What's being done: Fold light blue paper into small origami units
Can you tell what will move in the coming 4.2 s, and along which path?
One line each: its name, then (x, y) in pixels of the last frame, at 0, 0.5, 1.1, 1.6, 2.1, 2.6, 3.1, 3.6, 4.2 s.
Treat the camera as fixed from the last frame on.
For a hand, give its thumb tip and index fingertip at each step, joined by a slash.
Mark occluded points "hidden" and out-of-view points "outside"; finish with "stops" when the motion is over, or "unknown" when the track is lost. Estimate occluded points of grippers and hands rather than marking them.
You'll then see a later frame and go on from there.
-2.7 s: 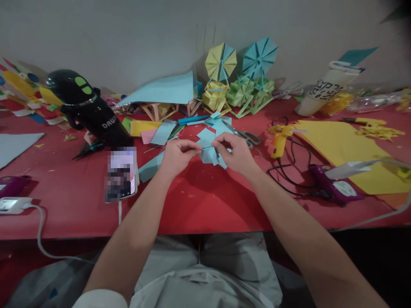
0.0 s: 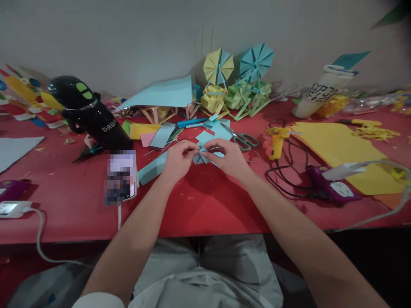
small light blue origami unit: (201, 155) (203, 156) (204, 157) (204, 158) (217, 131) (229, 113) stops
left hand: (196, 152)/(200, 152) (200, 153)/(199, 149) (201, 152)/(201, 151) (200, 155)/(200, 153) (194, 150)/(197, 150) (208, 154)/(205, 152) (205, 152)/(207, 154) (201, 155)/(201, 162) (197, 148)/(196, 155)
right hand: (201, 154)/(204, 150) (203, 152)/(207, 147) (203, 153)/(205, 141) (205, 157)/(206, 155) (220, 140)/(221, 138) (214, 142)/(217, 150) (207, 146)/(206, 152) (206, 149)/(206, 157) (213, 141)/(206, 146)

